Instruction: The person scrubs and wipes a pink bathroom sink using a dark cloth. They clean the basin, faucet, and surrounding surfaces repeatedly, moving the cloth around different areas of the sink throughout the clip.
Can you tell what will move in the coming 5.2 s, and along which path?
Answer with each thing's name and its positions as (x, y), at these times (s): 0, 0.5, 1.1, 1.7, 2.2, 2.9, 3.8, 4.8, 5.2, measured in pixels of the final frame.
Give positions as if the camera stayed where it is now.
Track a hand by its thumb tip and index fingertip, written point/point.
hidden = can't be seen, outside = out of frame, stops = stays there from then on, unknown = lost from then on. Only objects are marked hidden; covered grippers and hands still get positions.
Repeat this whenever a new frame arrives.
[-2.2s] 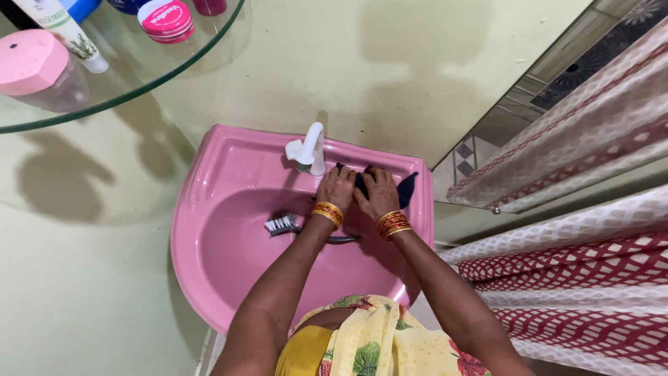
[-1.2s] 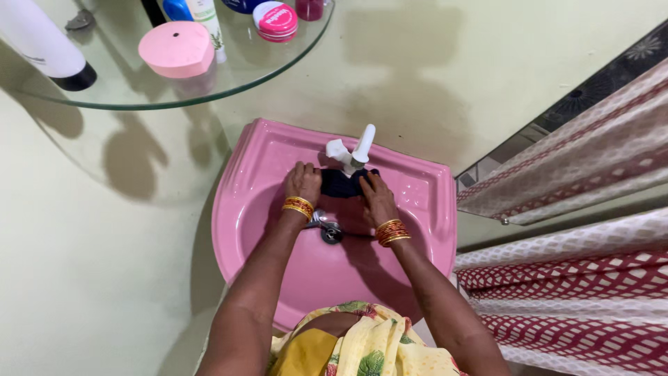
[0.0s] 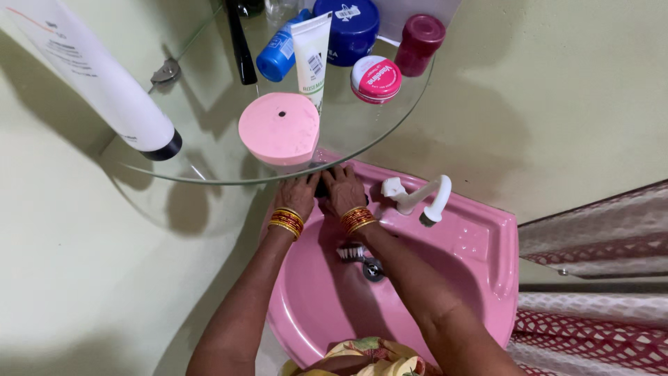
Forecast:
dark navy cloth: (325, 186) (273, 275) outside (499, 311) (480, 291) (432, 259) (336, 212) (416, 264) (440, 270)
left hand: (307, 191)/(316, 172) (262, 285)/(265, 272) outside (462, 334)/(471, 313) (463, 320)/(475, 283) (410, 272)/(417, 254) (317, 222)/(316, 216) (406, 286)/(412, 255) (429, 284)/(431, 260)
right hand: (327, 202)/(324, 171) (286, 279)/(273, 263) outside (496, 341)/(508, 307) (464, 308)/(476, 280) (417, 281)/(426, 254) (324, 229)/(328, 206) (416, 285)/(423, 268) (445, 281)/(445, 264)

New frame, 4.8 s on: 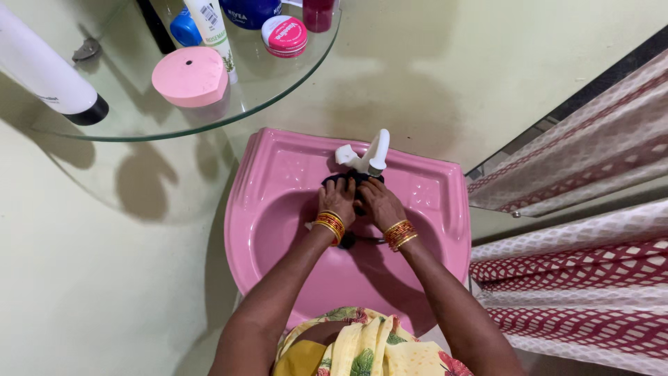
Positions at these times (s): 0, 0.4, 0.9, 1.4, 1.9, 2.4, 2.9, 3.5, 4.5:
dark navy cloth: (355, 184) (380, 187) (414, 190) (434, 268) (378, 307) (362, 296) (257, 290) (222, 196) (265, 145)
left hand: (351, 205)/(351, 177) (374, 202)/(372, 181) (408, 211)/(411, 195) (411, 287)/(414, 281) (365, 302)/(359, 303) (341, 304)/(338, 299) (244, 300)/(245, 282) (236, 212)/(209, 194) (257, 157)/(254, 139)
right hand: (359, 201)/(361, 185) (386, 194)/(383, 181) (412, 207)/(418, 197) (422, 292)/(425, 276) (373, 302)/(378, 298) (364, 298)/(362, 288) (269, 312)/(257, 289) (231, 207)/(218, 198) (268, 160)/(257, 142)

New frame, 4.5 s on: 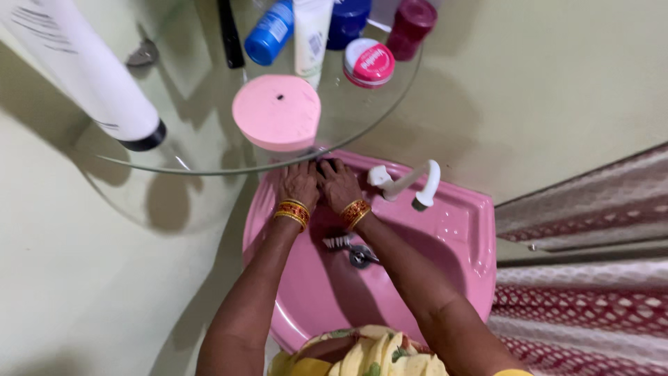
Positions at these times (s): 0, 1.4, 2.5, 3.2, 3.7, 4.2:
dark navy cloth: (320, 172) (465, 283) (322, 325) (361, 335) (293, 284) (348, 243)
left hand: (309, 182)/(310, 163) (449, 307)/(454, 292) (306, 323)/(302, 310) (351, 346)/(342, 334) (283, 284)/(282, 274) (337, 269)/(337, 253)
right hand: (320, 189)/(314, 168) (474, 307)/(463, 295) (327, 342)/(318, 328) (365, 358)/(362, 341) (306, 309)/(295, 283) (362, 269)/(353, 257)

